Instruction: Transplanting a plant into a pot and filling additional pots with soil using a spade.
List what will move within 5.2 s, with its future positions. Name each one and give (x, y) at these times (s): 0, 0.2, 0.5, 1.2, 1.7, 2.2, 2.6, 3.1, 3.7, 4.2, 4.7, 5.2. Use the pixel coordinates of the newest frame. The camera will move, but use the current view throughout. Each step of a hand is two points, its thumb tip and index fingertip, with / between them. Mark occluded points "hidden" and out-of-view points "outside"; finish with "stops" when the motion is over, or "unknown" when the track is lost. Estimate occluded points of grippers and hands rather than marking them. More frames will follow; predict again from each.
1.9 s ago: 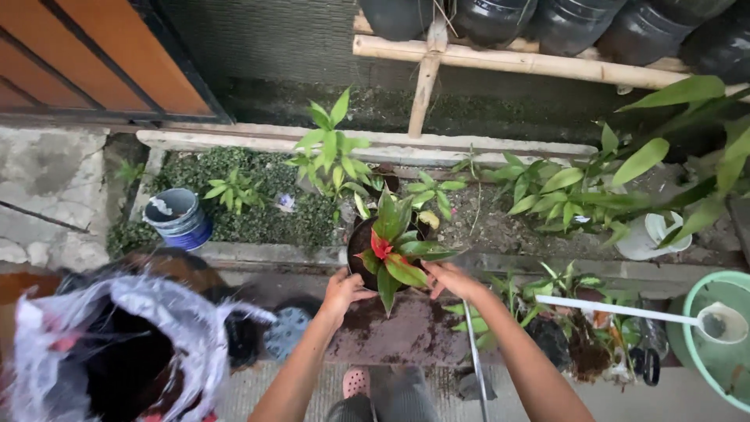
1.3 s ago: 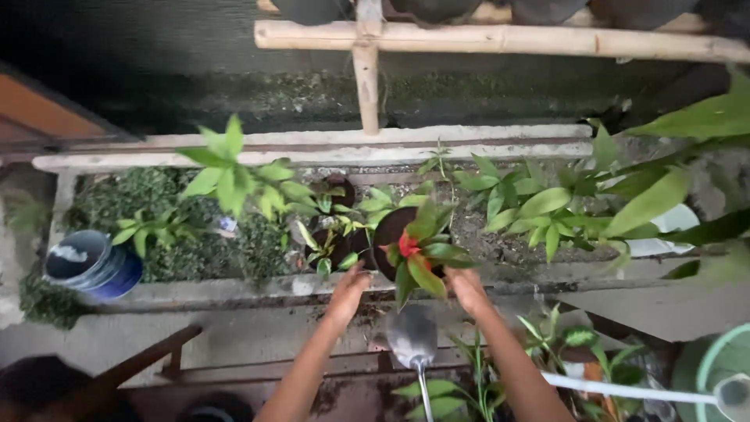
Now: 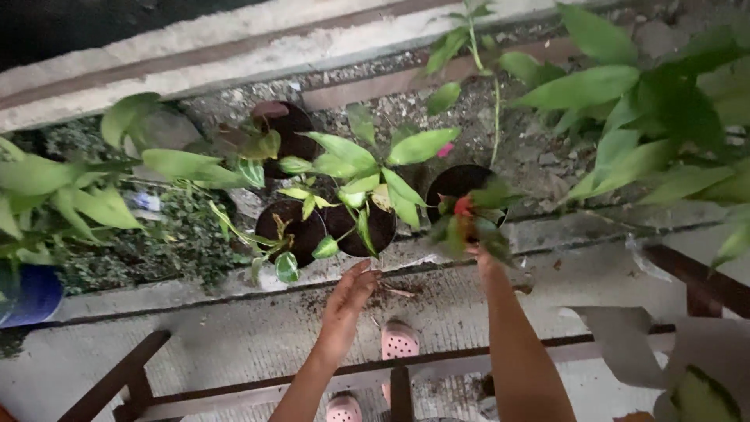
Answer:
potted plant with red and green leaves: (465, 205) (467, 208) (453, 204) (458, 276) stops
left hand: (367, 287)/(368, 264) (363, 288)/(365, 268) (349, 290)/(354, 274) (300, 387)/(315, 364) outside outside outside outside outside outside outside outside
right hand: (480, 223)/(470, 222) (485, 216)/(472, 214) (457, 236)/(459, 244) (456, 283)/(446, 282) outside outside outside outside outside outside outside outside

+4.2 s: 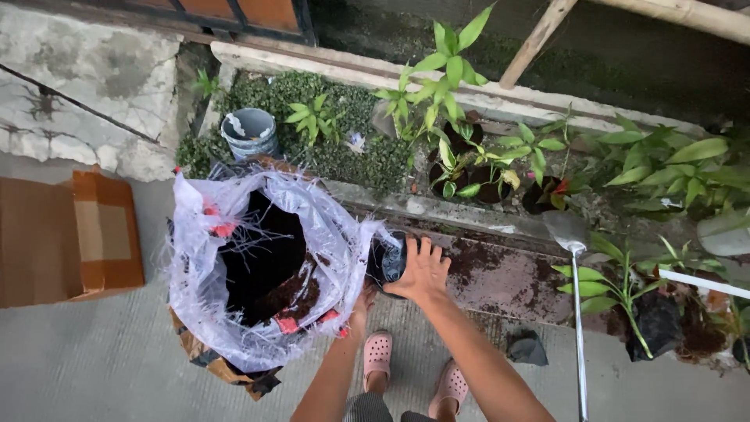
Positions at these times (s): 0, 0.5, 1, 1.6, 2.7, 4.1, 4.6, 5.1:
black plastic pot: (389, 260) (394, 257) (439, 272) (450, 278) (509, 249) (503, 276) stops
black plastic pot: hidden hidden (403, 277) (413, 279) (403, 242) (375, 253) stops
long-handled metal spade: (579, 316) (579, 316) (579, 316) (579, 316) (579, 316) (530, 289) (590, 266) (549, 212)
left hand: (365, 276)/(370, 274) (358, 275)/(374, 274) (390, 274)/(391, 270) (403, 268)/(403, 265) (430, 280)/(421, 261) (437, 284)/(423, 269) (447, 288)/(439, 279) (340, 270)/(337, 260)
right hand: (388, 292)/(412, 237) (394, 287)/(415, 230) (447, 279)/(464, 237) (466, 283)/(478, 242) (564, 256)/(521, 246) (515, 302)/(523, 305) (568, 268)/(574, 288) (563, 214)/(566, 214)

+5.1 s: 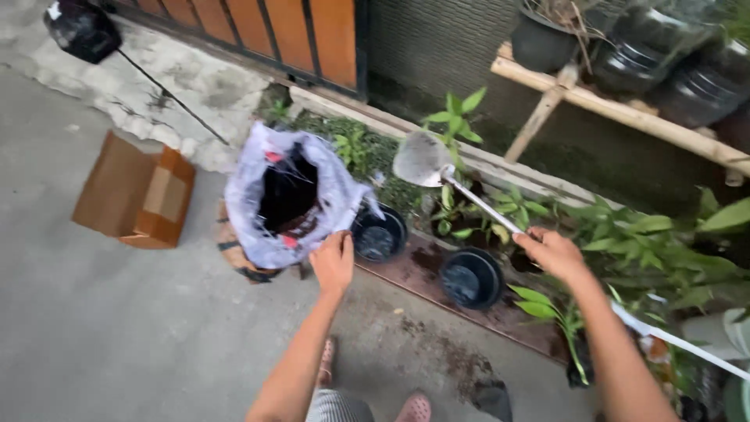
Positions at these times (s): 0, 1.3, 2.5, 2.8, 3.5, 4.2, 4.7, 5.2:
long-handled metal spade: (498, 218) (353, 223) (359, 228) (349, 227) (362, 227) (380, 233) (389, 227) (408, 235)
left hand: (348, 239)/(348, 235) (274, 218)/(279, 173) (271, 240)/(268, 188) (272, 242)/(268, 188) (277, 237)/(265, 186) (278, 216)/(273, 191) (274, 216)/(271, 200) (278, 232)/(272, 220)
right hand: (516, 234)/(524, 243) (368, 231)/(373, 220) (360, 236)/(372, 238) (350, 236)/(368, 238) (366, 234)/(385, 240) (385, 241)/(402, 243) (392, 236)/(408, 238) (408, 240)/(426, 243)

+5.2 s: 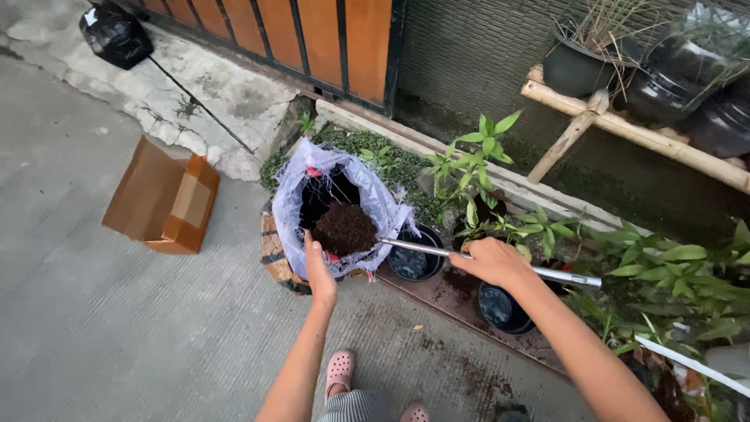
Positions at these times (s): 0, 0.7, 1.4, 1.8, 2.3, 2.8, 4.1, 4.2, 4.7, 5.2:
long-handled metal spade: (457, 256) (545, 294) (621, 370) (600, 333) (630, 305) (559, 250) (390, 241) (392, 252) (394, 253) (398, 258)
left hand: (314, 243)/(306, 230) (379, 260)/(375, 245) (438, 287)/(434, 276) (432, 287)/(427, 277) (427, 283)/(422, 273) (359, 255)/(348, 238) (319, 251)/(302, 202) (319, 251)/(301, 203) (317, 256)/(300, 207) (321, 256)/(302, 209)
right hand: (450, 259)/(466, 262) (547, 301)/(556, 295) (613, 369)/(635, 381) (573, 330)/(595, 333) (619, 305)/(636, 300) (547, 245)/(565, 265) (390, 245)/(394, 243) (388, 251)/(395, 251) (382, 253)/(397, 255) (387, 257)/(403, 261)

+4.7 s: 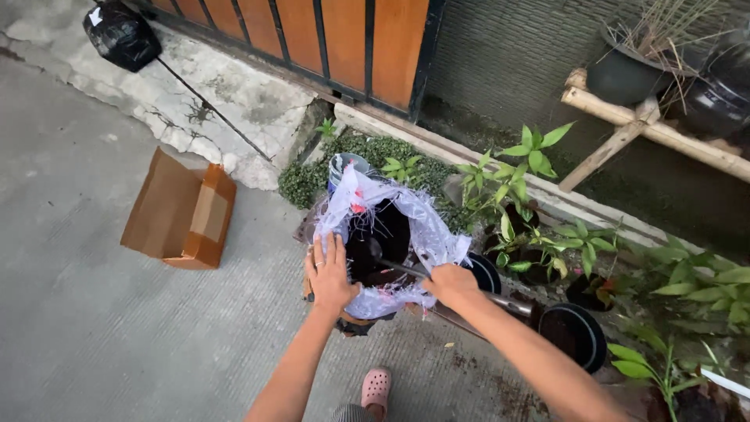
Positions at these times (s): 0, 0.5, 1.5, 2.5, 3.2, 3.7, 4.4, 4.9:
long-handled metal spade: (436, 279) (441, 285) (502, 294) (620, 349) (691, 391) (710, 381) (713, 348) (529, 279)
left hand: (355, 286)/(336, 235) (359, 286)/(338, 236) (360, 267)/(346, 251) (455, 285)/(437, 266) (503, 316)/(491, 300) (500, 319)/(487, 303) (467, 310)/(459, 295) (372, 295)/(365, 279)
right hand: (424, 280)/(438, 281) (430, 285)/(445, 288) (503, 297)/(516, 301) (628, 354)/(636, 363) (690, 399)/(715, 407) (689, 384)/(722, 384) (705, 350)/(735, 363) (522, 283)/(537, 280)

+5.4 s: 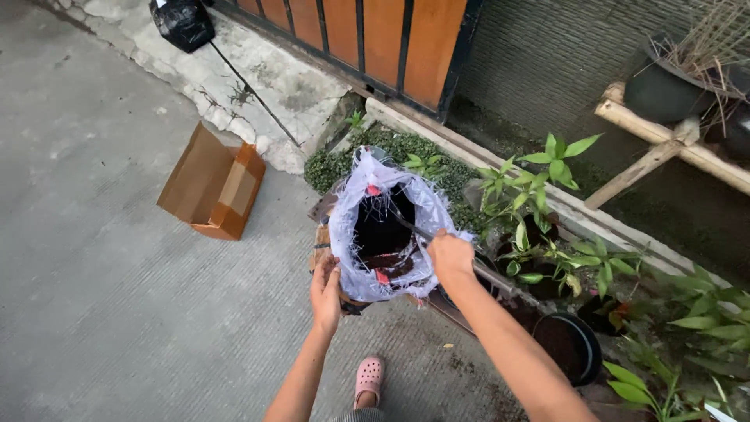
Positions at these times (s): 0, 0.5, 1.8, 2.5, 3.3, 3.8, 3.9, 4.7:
long-handled metal spade: (439, 244) (437, 264) (479, 285) (555, 318) (689, 417) outside outside (577, 308)
left hand: (336, 268)/(334, 254) (337, 266)/(337, 255) (352, 265)/(352, 256) (387, 273)/(389, 255) (476, 315)/(476, 302) (481, 318)/(478, 304) (481, 318)/(479, 304) (395, 282)/(390, 264)
right hand: (441, 242)/(446, 237) (429, 265)/(435, 266) (477, 284)/(489, 300) (560, 322)/(561, 332) (681, 421)/outside outside outside (576, 309)/(582, 308)

